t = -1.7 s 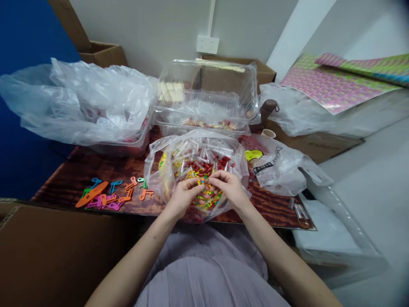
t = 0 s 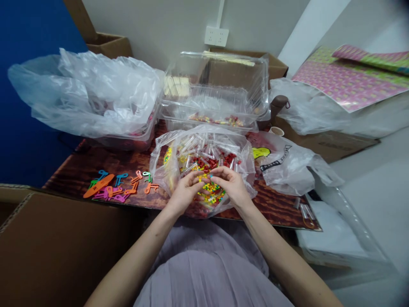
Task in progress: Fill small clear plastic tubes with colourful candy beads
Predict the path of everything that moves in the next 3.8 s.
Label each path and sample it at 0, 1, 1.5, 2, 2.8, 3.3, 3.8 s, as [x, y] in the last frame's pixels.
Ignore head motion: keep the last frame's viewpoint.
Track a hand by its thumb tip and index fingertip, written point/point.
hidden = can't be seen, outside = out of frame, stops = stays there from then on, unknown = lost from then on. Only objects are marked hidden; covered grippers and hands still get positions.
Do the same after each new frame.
small clear plastic tube: [204, 177] [204, 182] [205, 186] [206, 188] [199, 185] stops
left hand: [207, 183]/[206, 174] [208, 184]/[206, 183] [210, 190]/[210, 191] [211, 190]/[210, 195] [203, 183]/[199, 184] stops
right hand: [210, 178]/[211, 174] [215, 177]/[211, 176] [211, 176]/[213, 176] [210, 180]/[213, 180] [218, 189]/[214, 193] [218, 189]/[215, 191] [220, 183]/[217, 185]

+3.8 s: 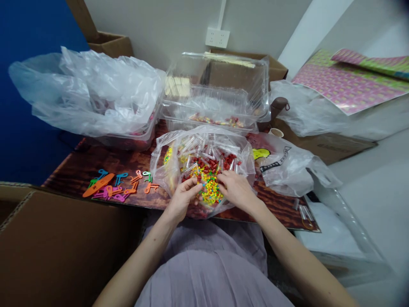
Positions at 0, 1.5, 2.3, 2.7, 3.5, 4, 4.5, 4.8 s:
small clear plastic tube: [199, 185] [207, 180] hidden hidden hidden hidden hidden hidden
left hand: [205, 186]/[201, 186] [212, 181]/[211, 181] [195, 185]/[198, 188] [198, 186]/[197, 187] [199, 189]/[205, 181] [200, 194]/[200, 196] [207, 191]/[207, 193] [201, 188]/[203, 190]
right hand: [220, 183]/[218, 186] [210, 175]/[210, 174] [234, 142]/[229, 143] [212, 178]/[208, 178] [223, 188]/[220, 189] [225, 186]/[222, 189] [214, 180]/[208, 180] [220, 180]/[216, 180]

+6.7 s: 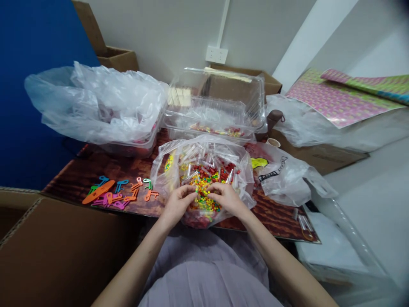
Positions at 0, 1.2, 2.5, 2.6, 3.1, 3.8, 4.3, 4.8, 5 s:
small clear plastic tube: [196, 192] [202, 196] [193, 183] [194, 184] [206, 192] [207, 193] [209, 203] [202, 192] [198, 190]
left hand: [200, 193]/[198, 192] [206, 198]/[206, 193] [198, 184]/[195, 182] [199, 186]/[197, 183] [212, 198]/[211, 197] [212, 198]/[209, 201] [213, 204]/[211, 210] [208, 196]/[204, 200] [204, 194]/[200, 194]
right hand: [209, 195]/[205, 193] [207, 197]/[205, 196] [206, 196]/[203, 194] [206, 195]/[203, 194] [211, 186]/[209, 185] [216, 184]/[214, 182] [212, 199]/[212, 200] [208, 177]/[205, 182] [209, 176]/[204, 175]

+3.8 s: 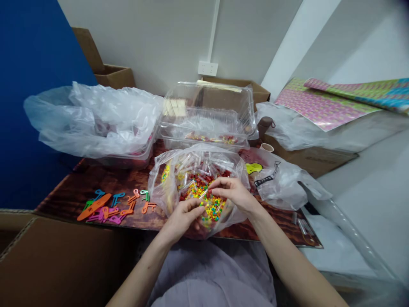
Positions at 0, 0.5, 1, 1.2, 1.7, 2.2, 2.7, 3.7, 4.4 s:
small clear plastic tube: [203, 202] [205, 212] [198, 202] [194, 200] [194, 203] [196, 206] [195, 212] [202, 204] [232, 127]
left hand: [207, 207]/[205, 210] [209, 213]/[208, 219] [203, 205]/[200, 209] [199, 203]/[196, 204] [200, 206]/[196, 208] [200, 208]/[197, 212] [202, 213]/[198, 220] [205, 210]/[203, 216] [192, 198]/[192, 195]
right hand: [211, 192]/[209, 191] [208, 208]/[208, 209] [204, 186]/[201, 190] [205, 184]/[200, 184] [211, 184]/[207, 183] [205, 204]/[203, 203] [204, 209]/[203, 199] [204, 203]/[208, 203] [238, 125]/[236, 123]

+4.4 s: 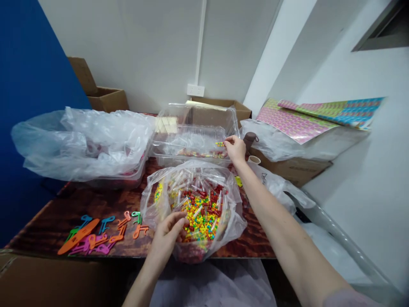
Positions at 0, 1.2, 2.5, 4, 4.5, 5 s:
small clear plastic tube: hidden hidden hidden [187, 213] [188, 207] [189, 201]
small clear plastic tube: hidden hidden hidden [206, 221] [207, 223] [208, 213]
left hand: [185, 218]/[186, 214] [185, 221]/[186, 218] [199, 219]/[201, 221] [193, 217]/[191, 209] [188, 217]/[191, 218] [194, 210]/[194, 212]
right hand: [225, 142]/[224, 141] [203, 215]/[196, 212] [218, 217]/[216, 219] [210, 223]/[207, 224] [210, 225]/[208, 225] [212, 215]/[209, 217]

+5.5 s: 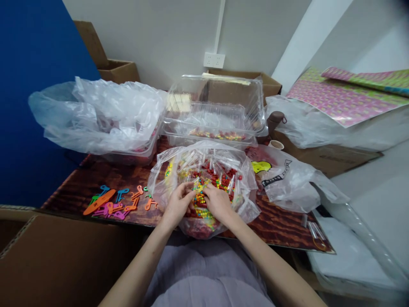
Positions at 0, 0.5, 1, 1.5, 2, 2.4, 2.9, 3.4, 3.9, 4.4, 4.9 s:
small clear plastic tube: [194, 187] [195, 191] [199, 195] [201, 200] [202, 201] stops
small clear plastic tube: [213, 195] [206, 194] [203, 196] [205, 201] [212, 201] [213, 202] [214, 202] stops
left hand: [198, 191]/[195, 186] [197, 195]/[195, 195] [202, 199]/[201, 197] [204, 201]/[202, 197] [205, 203]/[205, 194] [209, 206]/[208, 194] [205, 204]/[207, 194] stops
right hand: [207, 196]/[203, 198] [209, 197]/[207, 196] [205, 197]/[206, 194] [205, 200]/[207, 197] [214, 199]/[212, 196] [215, 200]/[213, 196] [217, 200]/[215, 196] [217, 200]/[216, 198] [217, 202]/[216, 199] stops

